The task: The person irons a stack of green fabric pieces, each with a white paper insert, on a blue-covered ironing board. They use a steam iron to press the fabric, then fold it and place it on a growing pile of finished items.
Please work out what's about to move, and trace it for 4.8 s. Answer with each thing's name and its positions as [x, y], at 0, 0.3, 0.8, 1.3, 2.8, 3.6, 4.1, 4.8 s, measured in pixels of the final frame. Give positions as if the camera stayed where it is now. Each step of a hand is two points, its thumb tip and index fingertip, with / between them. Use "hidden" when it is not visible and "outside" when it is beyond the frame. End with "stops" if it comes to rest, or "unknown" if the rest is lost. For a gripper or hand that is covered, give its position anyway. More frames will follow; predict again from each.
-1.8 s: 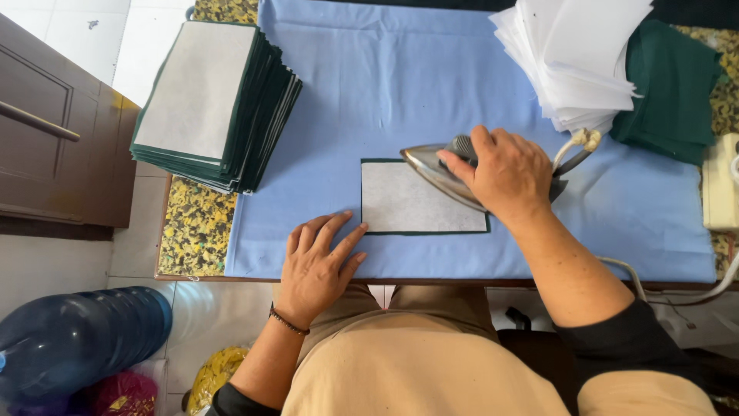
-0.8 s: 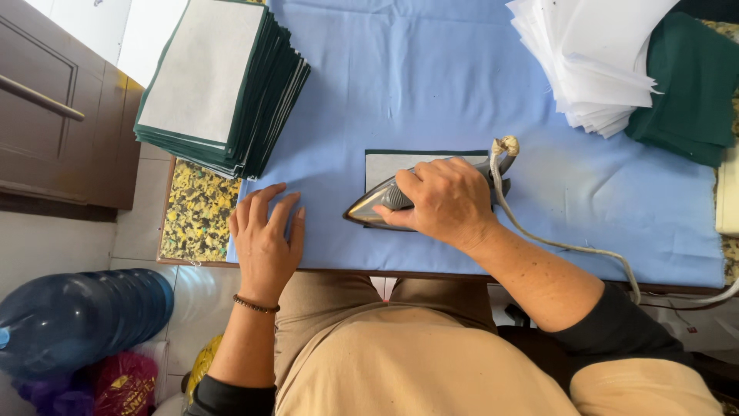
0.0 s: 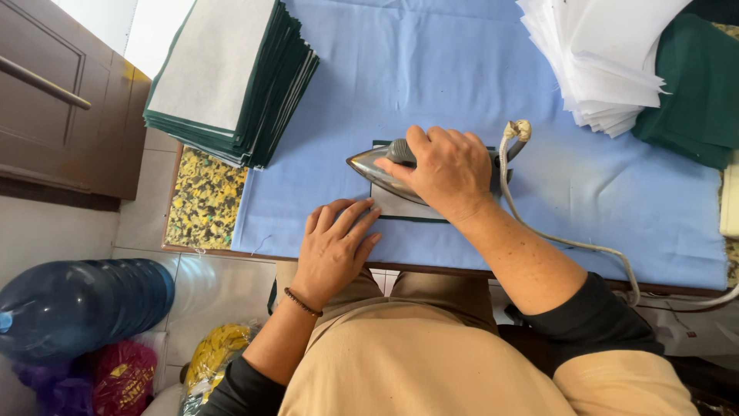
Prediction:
grey electric iron: [430, 171] [470, 156] [471, 158] [452, 155] [415, 193] [406, 142] [407, 169] [401, 176]
green fabric piece with white backing: [430, 185] [430, 185] [430, 185] [430, 185] [430, 185] [430, 185] [430, 185] [432, 200]
left hand: [378, 233]/[380, 211] [379, 233]/[379, 211] [380, 233]/[380, 212] [378, 233]/[377, 215] [166, 144]/[159, 150] [163, 139]/[161, 150] [165, 142]/[163, 153] [363, 240]/[368, 229]
right hand: [384, 162]/[425, 157] [425, 140]/[465, 133] [447, 114]/[473, 138] [408, 152]/[441, 143] [364, 195]/[408, 183] [357, 153]/[402, 131] [355, 167]/[396, 154] [353, 178]/[388, 162]

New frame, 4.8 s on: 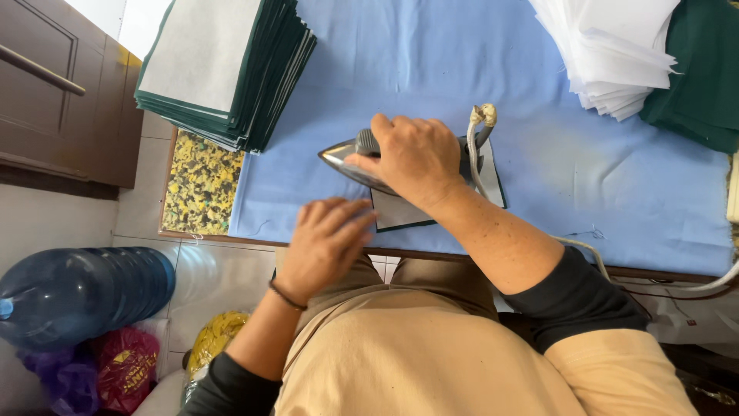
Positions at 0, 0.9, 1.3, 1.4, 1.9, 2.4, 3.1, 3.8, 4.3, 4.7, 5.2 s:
grey electric iron: [401, 159] [599, 178] [606, 179] stops
green fabric piece with white backing: [433, 185] [442, 170] [442, 170] [442, 170] [442, 170] [442, 170] [442, 170] hidden hidden hidden hidden
green fabric piece: hidden hidden hidden hidden outside outside [517, 178] [450, 169] [452, 166] [452, 166] [459, 174]
left hand: [362, 225]/[367, 214] [376, 153]/[369, 152] [390, 135]/[390, 111] [390, 136]/[386, 112] [383, 135]/[382, 122] [533, 116]/[540, 111] [449, 141]/[473, 133] [381, 147]/[376, 143] [380, 190]/[363, 130] [377, 196]/[372, 148] [366, 181]/[363, 158]
right hand: [352, 162]/[388, 145] [560, 134]/[616, 147] outside outside [706, 106]/[709, 108] outside [522, 224]/[511, 180] [491, 158]/[499, 167] [491, 191]/[521, 131] [498, 197]/[515, 148] [653, 47]/[658, 32]

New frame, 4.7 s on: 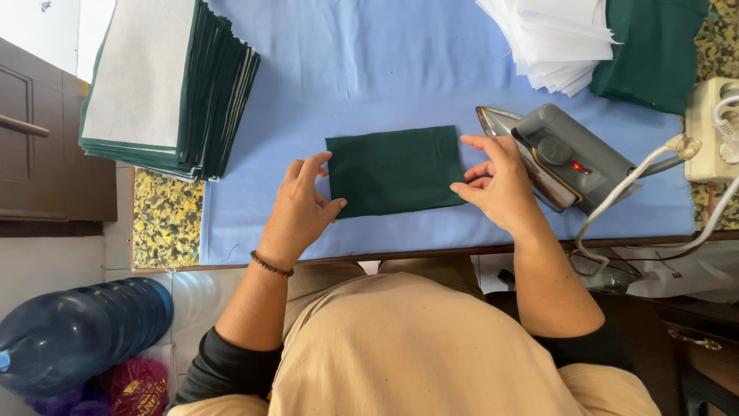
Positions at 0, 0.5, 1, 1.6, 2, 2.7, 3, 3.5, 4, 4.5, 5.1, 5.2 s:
grey electric iron: [553, 157] [553, 157] [553, 157] [553, 157] [553, 157] [553, 157] [553, 157] [550, 159] [442, 167] [441, 168] [455, 156] [458, 155]
white paper insert sheet: hidden outside outside [409, 155] [391, 173] stops
left hand: [337, 204]/[325, 159] [323, 192]/[316, 170] [323, 192]/[322, 176] [371, 182]/[343, 123] [344, 182]/[313, 144] [346, 182]/[328, 154] [347, 182]/[338, 162] [348, 185]/[340, 163] [348, 187]/[338, 163] [352, 197]/[337, 163] stops
right hand: [457, 189]/[465, 139] [584, 23]/[588, 6] [581, 37]/[595, 24] [482, 138]/[478, 131] [440, 164]/[443, 158] [442, 170]/[447, 167] [444, 171]/[450, 172] [524, 117]/[566, 113] [400, 137]/[434, 123] [403, 150]/[433, 136] [422, 137]/[453, 125] [426, 133]/[457, 123]

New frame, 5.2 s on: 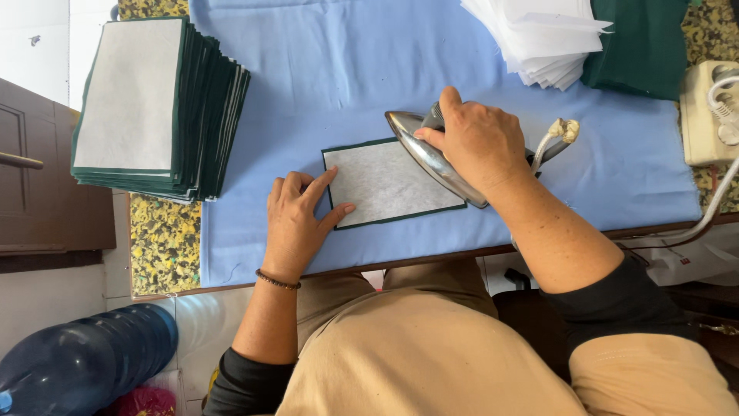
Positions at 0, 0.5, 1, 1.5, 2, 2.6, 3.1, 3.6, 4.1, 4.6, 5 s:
grey electric iron: [455, 155] [463, 157] [382, 183] [338, 191] [317, 218] [305, 225] [286, 237] [302, 242] [322, 208] [327, 208] [334, 214]
left hand: [351, 205]/[332, 172] [337, 220]/[339, 203] [333, 249]/[335, 229] [330, 248]/[331, 231] [331, 249]/[330, 233] [254, 234]/[233, 222] [203, 224]/[179, 216] [210, 222]/[197, 213] [309, 240]/[311, 229] [337, 245]/[337, 224] [337, 246]/[337, 227]
right hand: [421, 136]/[452, 123] [428, 124]/[473, 115] [377, 154]/[406, 138] [343, 164]/[366, 149] [324, 192]/[342, 177] [316, 213]/[337, 197] [315, 223]/[332, 205] [329, 245]/[335, 218] [335, 176]/[359, 151] [334, 174]/[359, 154] [333, 168]/[358, 146]

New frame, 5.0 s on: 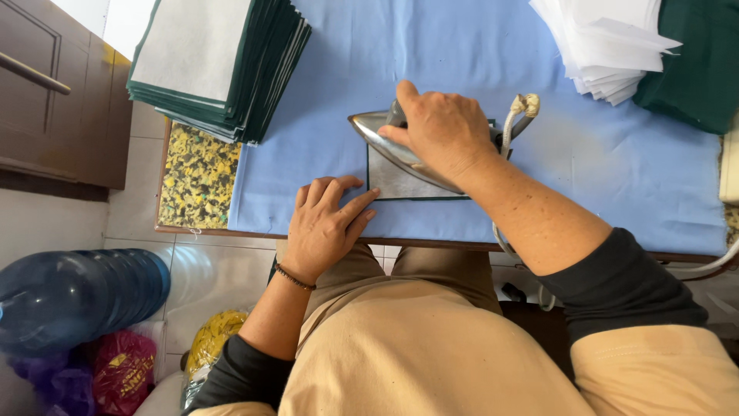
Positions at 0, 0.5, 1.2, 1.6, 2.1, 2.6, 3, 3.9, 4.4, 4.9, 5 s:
grey electric iron: [427, 146] [455, 135] [501, 128] [491, 166] [488, 170] [454, 175] [440, 174] [412, 136] [424, 126] [482, 118] [489, 117]
left hand: [372, 211]/[376, 192] [371, 208]/[376, 190] [371, 207]/[377, 189] [371, 210]/[373, 195] [369, 208]/[370, 198] [349, 209]/[350, 196] [353, 210]/[354, 200] [367, 209]/[370, 198] stops
right hand: [382, 133]/[413, 116] [408, 115]/[450, 95] [458, 102]/[507, 90] [452, 177]/[484, 155] [451, 182]/[480, 163] [417, 189]/[445, 170] [401, 185]/[428, 166] [367, 134]/[396, 116] [377, 111]/[411, 89] [439, 95]/[485, 79] [447, 93]/[493, 79]

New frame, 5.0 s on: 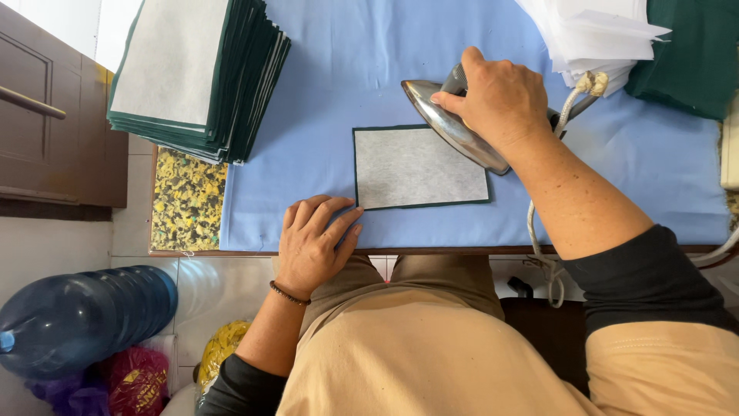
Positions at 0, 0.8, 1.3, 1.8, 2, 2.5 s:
grey electric iron: [477, 120] [432, 186] [430, 186] [431, 188] [428, 181] [414, 166]
left hand: [357, 221]/[360, 210] [340, 225]/[345, 215] [335, 223]/[339, 217] [320, 228]/[309, 227] stops
right hand: [433, 99]/[478, 82] [393, 201]/[417, 181] [391, 201]/[418, 183] [389, 200]/[421, 182] [384, 182]/[418, 167] [369, 165]/[400, 147]

